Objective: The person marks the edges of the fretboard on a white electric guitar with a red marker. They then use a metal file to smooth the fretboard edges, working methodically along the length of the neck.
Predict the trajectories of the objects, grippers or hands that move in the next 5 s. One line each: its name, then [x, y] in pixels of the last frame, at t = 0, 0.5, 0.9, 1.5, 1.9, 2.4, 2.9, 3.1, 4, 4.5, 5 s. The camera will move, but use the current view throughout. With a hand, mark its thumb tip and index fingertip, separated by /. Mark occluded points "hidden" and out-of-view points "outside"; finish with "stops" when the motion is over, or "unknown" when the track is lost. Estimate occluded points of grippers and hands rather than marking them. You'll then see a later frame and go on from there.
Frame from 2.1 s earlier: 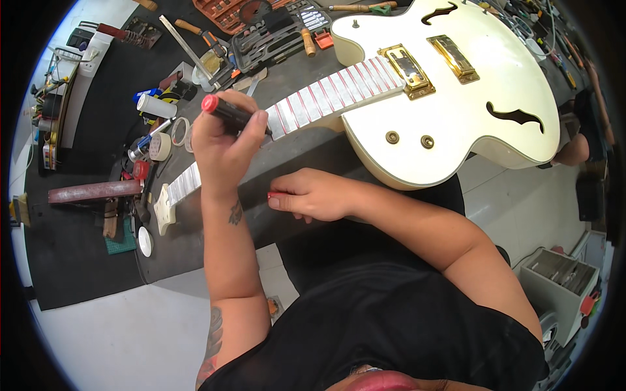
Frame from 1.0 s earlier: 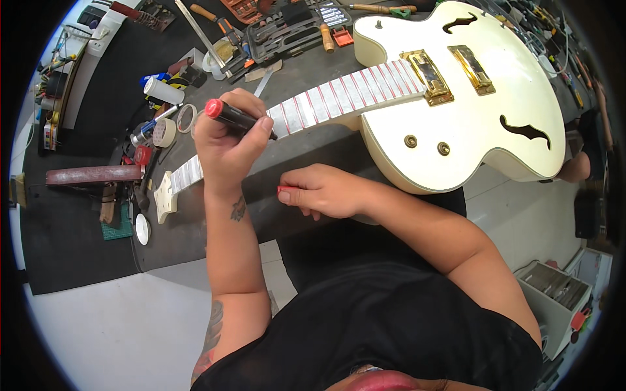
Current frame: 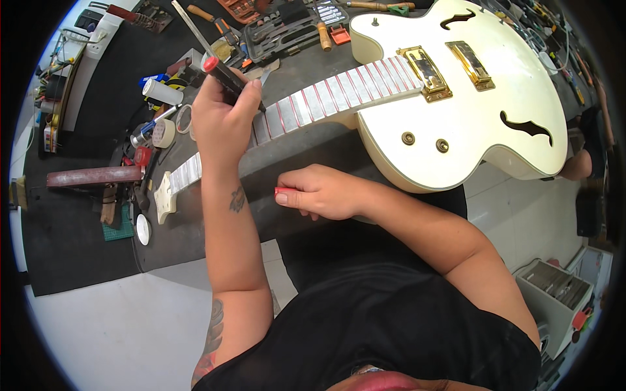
black marker with red end: [234, 84] [220, 114] [237, 119] [222, 82] [252, 108] [247, 87] [218, 120] [225, 125] [201, 107] [215, 138] [210, 105]
left hand: [254, 81]/[246, 82] [249, 112]/[240, 110] [264, 118]/[256, 116] [248, 76]/[240, 78] [278, 110]/[268, 109] [273, 84]/[261, 88] [246, 115]/[237, 113] [250, 125]/[242, 125] [221, 97]/[214, 101] [239, 134]/[230, 133] [229, 98]/[222, 103]

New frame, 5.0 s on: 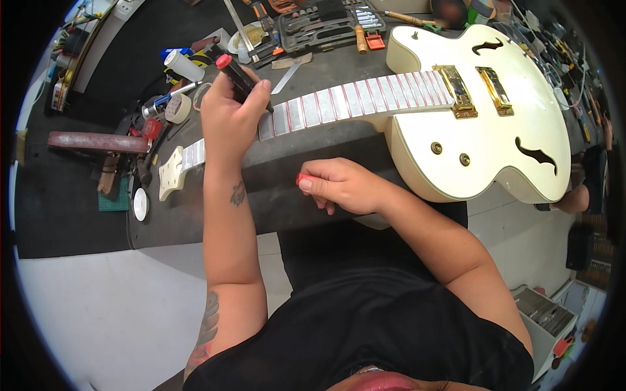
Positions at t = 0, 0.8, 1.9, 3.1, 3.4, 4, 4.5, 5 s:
black marker with red end: [244, 83] [231, 115] [217, 120] [204, 121] [200, 104] [188, 142] [191, 118] [172, 142]
red marker cap: [301, 179] [305, 175] [305, 175] [307, 171] stops
left hand: [264, 80]/[256, 83] [254, 116]/[246, 113] [240, 120]/[232, 120] [225, 119]/[218, 120] [217, 98]/[212, 103] [208, 138]/[200, 139] [210, 114]/[204, 116] [191, 138]/[185, 136]
right hand: [299, 181]/[309, 195] [304, 176]/[310, 192] [305, 175]/[312, 191] [307, 172]/[314, 188] stops

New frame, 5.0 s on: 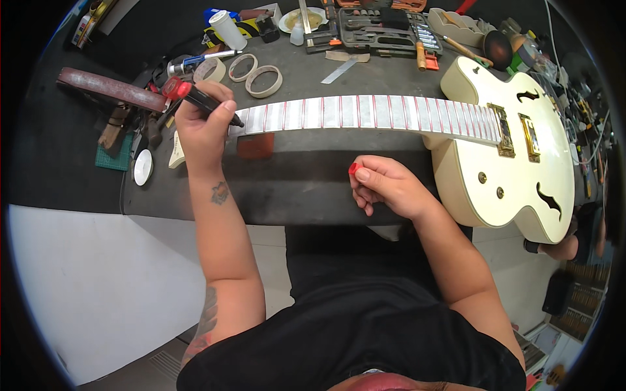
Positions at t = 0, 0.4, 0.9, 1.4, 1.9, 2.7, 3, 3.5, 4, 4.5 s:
black marker with red end: [209, 105] [214, 114] [216, 85] [194, 119] [200, 103] [266, 186] [288, 207] [324, 258] [275, 220] [256, 197]
red marker cap: [355, 169] [354, 169] [354, 169] [355, 169] [356, 169] [349, 190] [358, 220] [377, 251] [309, 244] hidden
left hand: [232, 105]/[225, 102] [237, 115]/[230, 111] [232, 80]/[225, 83] [216, 118]/[209, 115] [218, 97]/[212, 99] [283, 186]/[270, 171] [315, 208]/[294, 193] [359, 268]/[335, 245] [290, 210]/[290, 204] [273, 201]/[264, 189]
right hand: [356, 170]/[356, 188] [356, 168]/[356, 187] [355, 168]/[354, 186] [358, 168]/[357, 187] [357, 168]/[357, 186] [344, 201]/[341, 192] [350, 238]/[349, 219] [368, 265]/[363, 252] [386, 348]/[395, 307] outside

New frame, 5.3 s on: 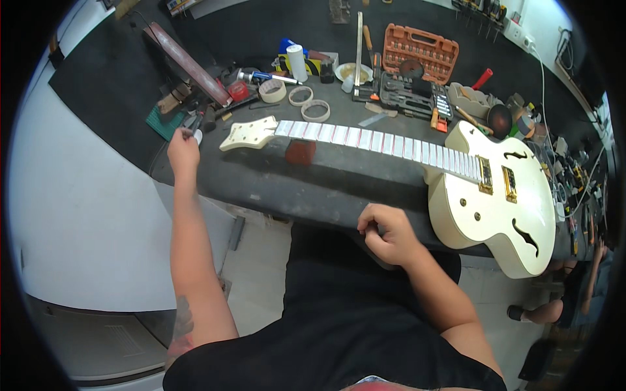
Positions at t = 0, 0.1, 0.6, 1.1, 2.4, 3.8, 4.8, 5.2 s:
black marker with red end: [192, 127] [178, 111] hidden hidden hidden hidden hidden hidden
left hand: [192, 139]/[188, 131] [178, 120]/[174, 113] [242, 188]/[238, 179] [317, 239]/[315, 201] [548, 283]/[547, 280] [568, 238]/[560, 234] [531, 308]/[521, 307] [546, 333]/[536, 332]
right hand: [368, 234]/[363, 227] [359, 231]/[356, 226] [362, 226]/[358, 222] [331, 242]/[332, 202] [543, 337]/[538, 336] [607, 173]/[606, 172] [610, 185]/[608, 188] [601, 242]/[599, 248]

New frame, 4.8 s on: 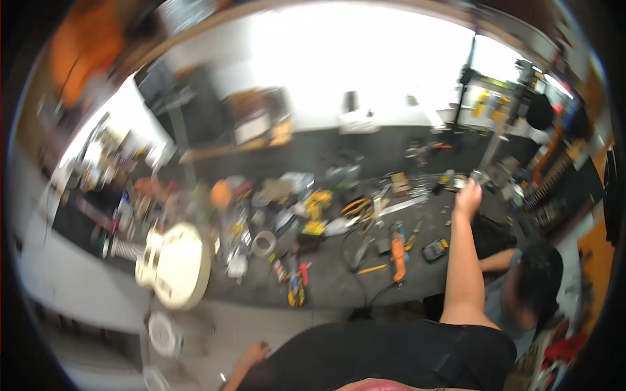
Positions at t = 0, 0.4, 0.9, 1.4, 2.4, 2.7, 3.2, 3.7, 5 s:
long metal file: [488, 156] [291, 285] [146, 344] [172, 349] [137, 270] [135, 266] [135, 268] [132, 267] [114, 260]
left hand: [270, 349]/[265, 345] [248, 373]/[246, 367] [158, 352]/[152, 348] [170, 348]/[172, 348] [136, 282]/[137, 273] [133, 275]/[135, 268] [132, 282]/[133, 271] [131, 281]/[130, 270] [115, 274]/[114, 265]
right hand: [469, 179]/[465, 184] [290, 310]/[286, 317] [171, 368]/[177, 364] [164, 319]/[167, 317] [146, 297]/[151, 298] [160, 316]/[164, 317] [146, 293]/[150, 291] [140, 268]/[142, 267] [124, 249]/[126, 238]

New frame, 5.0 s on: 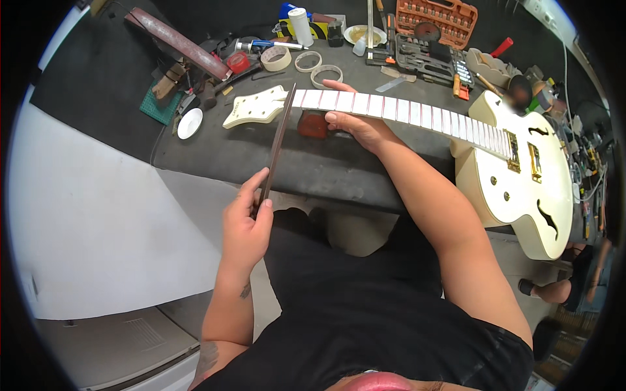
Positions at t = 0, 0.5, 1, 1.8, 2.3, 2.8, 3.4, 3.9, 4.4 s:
long metal file: [277, 149] [288, 138] [288, 138] [291, 122] [286, 129] [283, 139] [284, 137] [286, 133] [287, 128]
left hand: [268, 203]/[266, 170] [278, 187]/[280, 153] [277, 176]/[283, 142] [277, 163]/[285, 129] [271, 173]/[277, 139] [271, 185]/[276, 148] [271, 182]/[274, 147] [275, 179]/[274, 147] [275, 174]/[274, 143]

